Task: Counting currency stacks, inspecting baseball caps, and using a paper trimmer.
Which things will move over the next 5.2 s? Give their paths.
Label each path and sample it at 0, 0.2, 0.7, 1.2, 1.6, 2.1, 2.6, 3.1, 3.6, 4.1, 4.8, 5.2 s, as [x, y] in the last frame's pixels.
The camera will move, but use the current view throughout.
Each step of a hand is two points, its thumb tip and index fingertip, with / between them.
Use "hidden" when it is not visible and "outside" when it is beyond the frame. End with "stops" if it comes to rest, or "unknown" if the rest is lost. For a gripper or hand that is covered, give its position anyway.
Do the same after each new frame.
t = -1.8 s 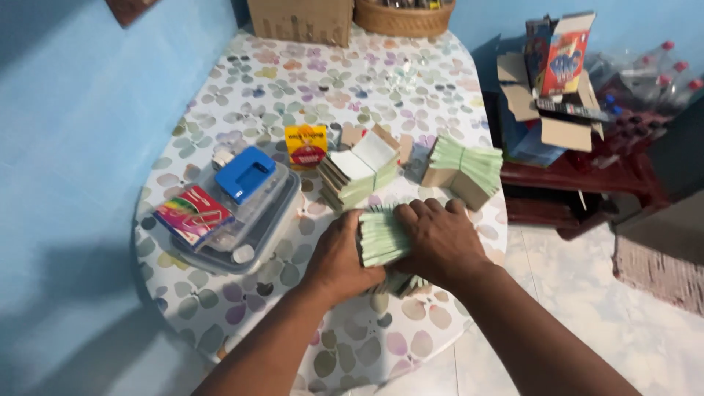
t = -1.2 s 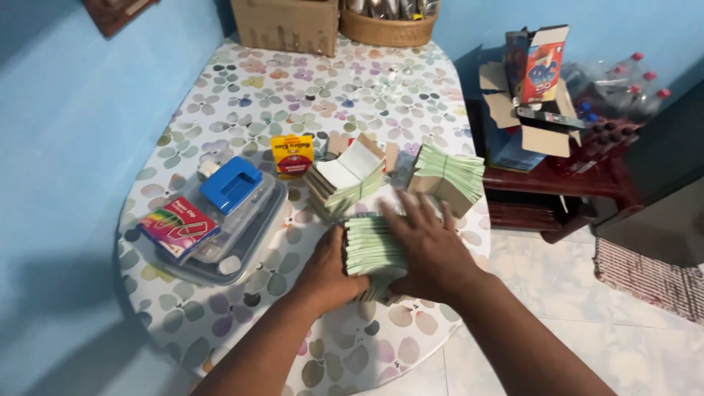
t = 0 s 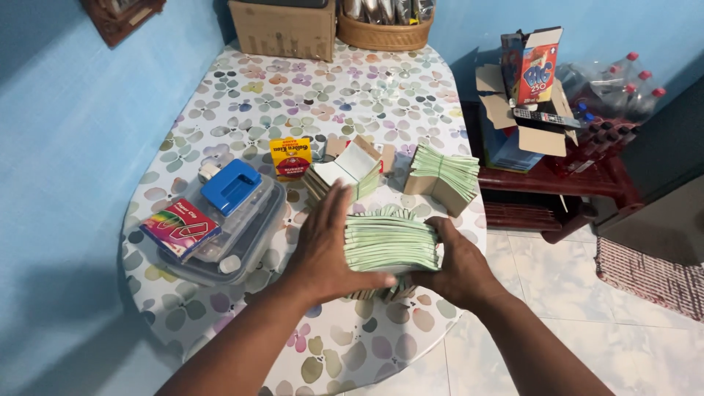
green receipt booklet bundle: [391, 244] [408, 244] [408, 247] [406, 250] [408, 246] [409, 246] [412, 243] [414, 236] [407, 240] [396, 241] [392, 248] [387, 242]
left hand: [388, 282]/[343, 185] [398, 285]/[393, 198] [385, 270]/[383, 228] [384, 270]/[382, 227] [389, 264]/[387, 226] [390, 264]/[387, 227] [394, 265]/[390, 226] [422, 239]/[424, 233] [405, 237]/[424, 233] [387, 240]/[410, 235] [380, 248]/[405, 237] [376, 240]/[406, 231]
right hand: [411, 280]/[427, 223] [415, 280]/[429, 221] [415, 282]/[430, 222] [445, 287]/[435, 233] [441, 284]/[432, 263] [441, 283]/[437, 259] [440, 250]/[441, 251] [474, 222]/[462, 223] [444, 223]/[419, 222] [445, 236]/[443, 241] [423, 231]/[424, 237] [439, 221]/[439, 238]

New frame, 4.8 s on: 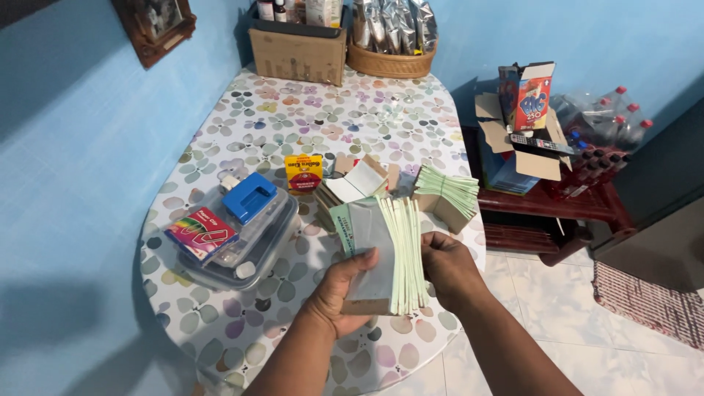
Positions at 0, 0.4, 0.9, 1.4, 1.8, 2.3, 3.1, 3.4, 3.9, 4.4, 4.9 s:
green receipt booklet bundle: [383, 255] [379, 250] [394, 254] [370, 253] [384, 257] [394, 311] [335, 208] [357, 226] [359, 234] [361, 270] [362, 288]
left hand: [372, 254]/[395, 246] [368, 246]/[396, 240] [388, 255]/[404, 255] [360, 249]/[381, 252] [382, 258]/[396, 264] [381, 330]/[384, 297] [333, 203]/[350, 201] [350, 229]/[362, 214] [362, 237]/[372, 240] [368, 272]/[381, 252] [346, 300]/[360, 266]
right hand: [412, 243]/[413, 249] [426, 234]/[427, 250] [423, 231]/[400, 247] [499, 211]/[486, 202] [466, 189]/[469, 168] [398, 238]/[405, 180] [519, 152]/[514, 197] [470, 185]/[471, 160] [398, 218]/[404, 193] [372, 272]/[391, 193] [393, 254]/[375, 236]

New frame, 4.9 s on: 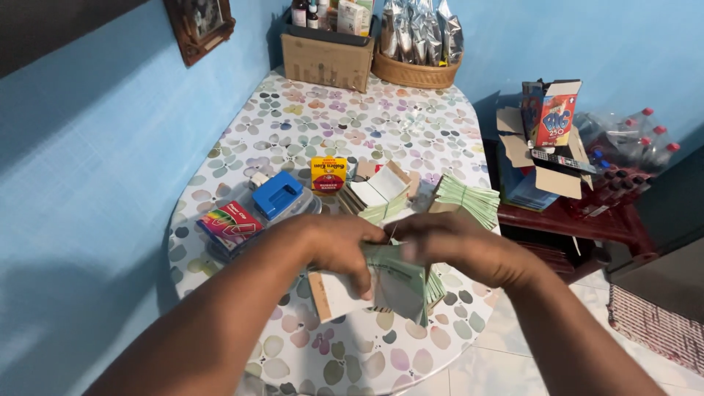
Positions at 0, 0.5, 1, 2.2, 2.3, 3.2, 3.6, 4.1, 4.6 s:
green receipt booklet bundle: [376, 286] [368, 261] [361, 250] [407, 224] [409, 230] [410, 239] [409, 250] stops
left hand: [361, 296]/[375, 264] [359, 274]/[381, 253] [354, 254]/[368, 233] [395, 240]/[381, 217] [387, 236]/[341, 209] [379, 215]/[367, 215] [379, 229]/[364, 231] [385, 288]/[391, 221] [386, 273]/[389, 226]
right hand: [411, 253]/[392, 236] [432, 177]/[399, 219] [477, 174]/[432, 189] [419, 248]/[431, 212] [418, 260]/[430, 218] [426, 268]/[456, 220] [421, 276]/[461, 230] [411, 277]/[431, 213] [423, 281]/[438, 226]

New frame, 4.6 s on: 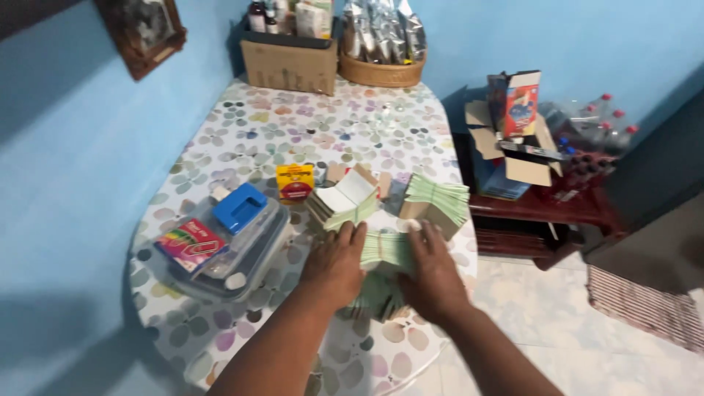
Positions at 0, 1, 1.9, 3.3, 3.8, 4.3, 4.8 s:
green receipt booklet bundle: [385, 250] [410, 231] [417, 251] [430, 256] [430, 256] [430, 256] [417, 252]
green receipt booklet bundle: [377, 295] [371, 259] [366, 247] [384, 269] [368, 251] [361, 258] [376, 250]
left hand: [362, 273]/[362, 224] [379, 258]/[340, 246] [387, 287]/[346, 235] [370, 293]/[359, 253] [354, 233]/[355, 232] [354, 268]/[349, 264] [369, 261]/[361, 245]
right hand: [400, 278]/[411, 221] [439, 237]/[430, 241] [426, 265]/[461, 265] [374, 268]/[413, 265] [391, 248]/[370, 246] [368, 269]/[360, 273] [419, 235]/[424, 233]

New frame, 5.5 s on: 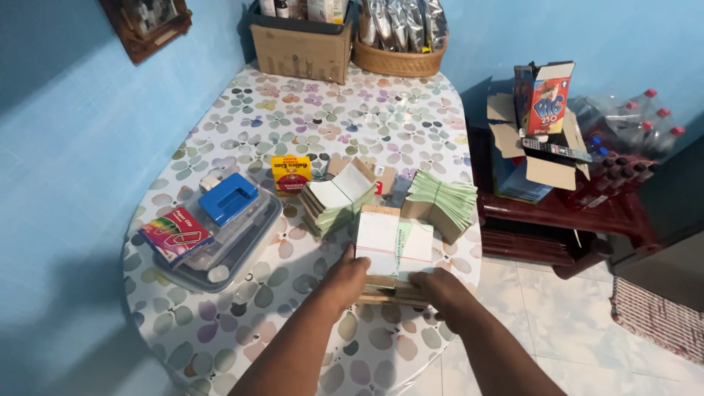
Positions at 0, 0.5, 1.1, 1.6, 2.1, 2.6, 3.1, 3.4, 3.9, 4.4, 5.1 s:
green receipt booklet bundle: [415, 257] [411, 258] [419, 238] [416, 249] [416, 247] [420, 264] [422, 257] [416, 260] [422, 265] [415, 264] [415, 264]
white-topped receipt booklet bundle: [339, 196] [342, 188] [346, 187] [331, 196] [325, 236] [332, 254] [339, 241] [331, 244] [326, 253] stops
brown-backed green booklet bundle: [440, 204] [440, 204] [440, 204] [440, 204] [440, 204] [440, 204] [440, 204] [440, 204] [440, 204] [448, 190] [436, 184]
left hand: [366, 258]/[357, 242] [344, 217]/[330, 199] [336, 221]/[322, 178] [337, 228]/[307, 198] [346, 273]/[300, 246] [313, 232]/[308, 232] [340, 245]/[338, 246] [334, 221]/[301, 224] [402, 216]/[394, 173] [429, 199]/[419, 160] [412, 198]/[399, 168]
right hand: [415, 275]/[415, 289] [407, 243]/[428, 240] [386, 234]/[414, 230] [388, 234]/[412, 230] [399, 251]/[430, 239] [428, 270]/[444, 270] [428, 267]/[422, 277] [426, 257]/[421, 274] [418, 227]/[424, 236] [438, 201]/[456, 198] [433, 212]/[452, 169]

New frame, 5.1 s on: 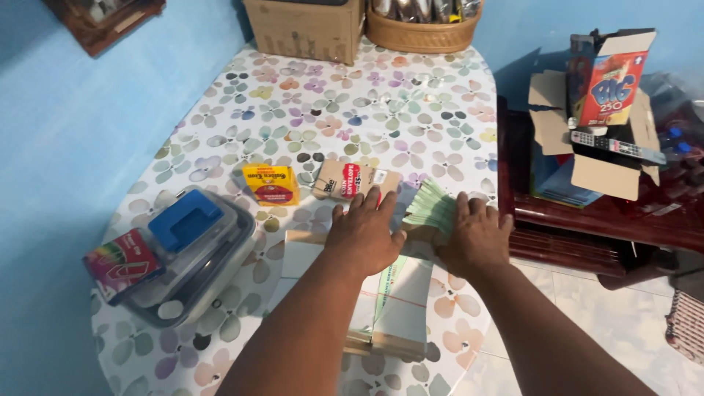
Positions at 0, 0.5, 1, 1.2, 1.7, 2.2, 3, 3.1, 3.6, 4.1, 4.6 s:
white-topped receipt booklet bundle: [298, 270] [298, 270] [298, 270] [298, 270] [298, 270] [298, 270] [298, 270] [298, 270] [287, 284] [276, 284] [266, 289]
brown-backed green booklet bundle: [438, 213] [450, 238] [456, 234] [422, 228] [250, 249] [219, 266] [242, 281] [248, 277] [240, 282] [244, 280] [219, 277]
clear plastic container with gray lid: [178, 267] [178, 267] [178, 267] [178, 267] [178, 267] [178, 267] [178, 267] [175, 262] [150, 263] [110, 275] [110, 275]
left hand: [400, 236]/[389, 192] [392, 236]/[377, 191] [356, 225]/[348, 196] [334, 214]/[334, 224] [216, 241]/[256, 242] [187, 250]/[219, 255] [223, 285]/[243, 268] [235, 281]/[246, 261] [237, 287]/[249, 254] [236, 273]/[227, 241] [266, 345]/[260, 324]
right hand: [431, 248]/[463, 193] [441, 257]/[489, 232] [447, 243]/[513, 241] [418, 231]/[444, 238] [245, 248]/[247, 249] [204, 257]/[215, 274] [179, 363]/[213, 304] [178, 362]/[220, 302] [221, 357]/[227, 306] [218, 356]/[241, 295] [276, 373]/[312, 317]

